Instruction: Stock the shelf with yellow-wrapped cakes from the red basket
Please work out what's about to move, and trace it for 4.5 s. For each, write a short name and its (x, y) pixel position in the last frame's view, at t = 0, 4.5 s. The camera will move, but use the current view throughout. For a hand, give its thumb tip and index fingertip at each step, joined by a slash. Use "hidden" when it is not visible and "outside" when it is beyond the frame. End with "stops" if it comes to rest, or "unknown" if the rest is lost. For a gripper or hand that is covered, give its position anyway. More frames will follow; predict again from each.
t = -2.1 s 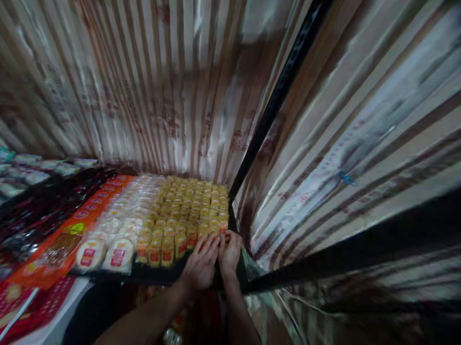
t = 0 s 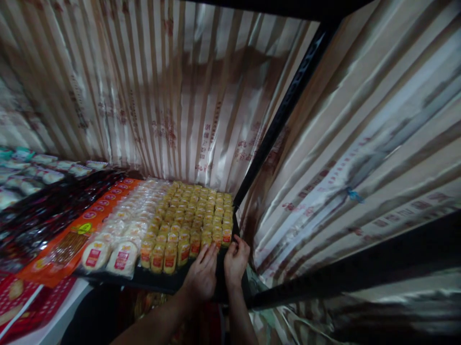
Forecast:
left hand: (216, 274)/(220, 253) (230, 260)/(232, 243)
right hand: (235, 243)/(233, 237) (234, 211)/(229, 206)

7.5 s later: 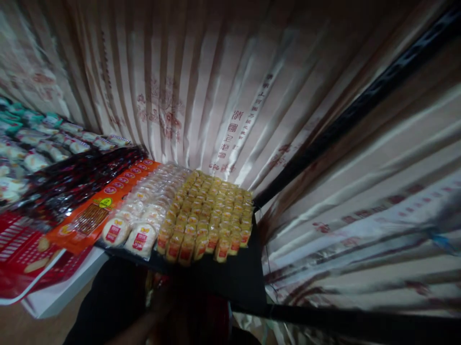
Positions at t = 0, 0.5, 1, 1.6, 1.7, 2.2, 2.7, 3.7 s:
yellow-wrapped cake: hidden (182, 326) outside (203, 331) (211, 333) (248, 288) (253, 250) (244, 243)

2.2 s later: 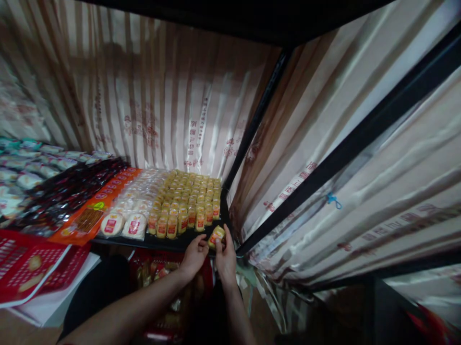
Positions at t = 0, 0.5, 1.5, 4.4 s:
yellow-wrapped cake: (217, 237) (222, 216) (216, 215) (217, 216)
left hand: (207, 247)/(208, 237) (210, 237)/(213, 224) (210, 237)/(212, 223) (174, 284)/(177, 272)
right hand: (218, 238)/(225, 226) (224, 218)/(228, 210) (218, 218)/(219, 211) unknown

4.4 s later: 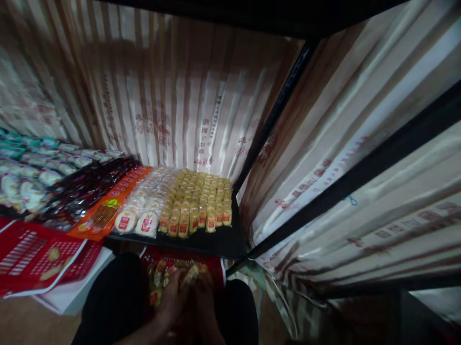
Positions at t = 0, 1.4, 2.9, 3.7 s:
yellow-wrapped cake: (191, 276) (215, 251) (227, 242) (227, 225)
left hand: (186, 283)/(188, 272) (209, 243)/(211, 250) (204, 252)/(210, 245) (214, 251)/(224, 242)

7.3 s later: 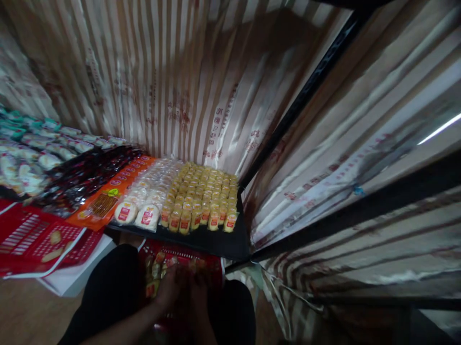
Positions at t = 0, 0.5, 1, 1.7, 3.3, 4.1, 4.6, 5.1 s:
yellow-wrapped cake: hidden (200, 257) (227, 241) (220, 226) stops
left hand: (179, 275)/(185, 269) (195, 269)/(199, 261) (209, 252)/(215, 243) (207, 244)/(213, 231) (216, 244)/(222, 230) unknown
right hand: (188, 268)/(185, 268) (202, 270)/(204, 259) (229, 252)/(230, 244) (225, 233)/(225, 228) (233, 233)/(235, 221) (220, 260)/(222, 246) (203, 267)/(202, 255) (176, 284)/(171, 280)

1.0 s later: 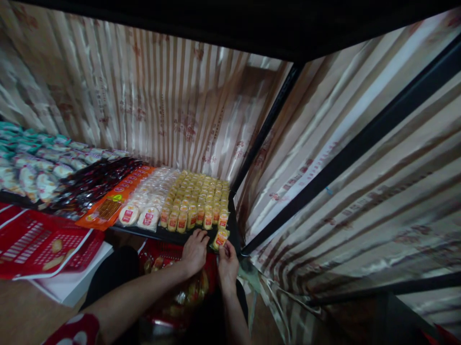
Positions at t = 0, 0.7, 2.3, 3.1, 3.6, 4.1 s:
yellow-wrapped cake: (220, 239) (214, 225) stops
left hand: (204, 246)/(210, 238) (203, 241)/(208, 230) (211, 241)/(216, 229) unknown
right hand: (222, 246)/(223, 240) (218, 230)/(219, 226) (226, 230)/(227, 220) (213, 250)/(215, 240) (199, 257)/(198, 247) (175, 281)/(170, 279)

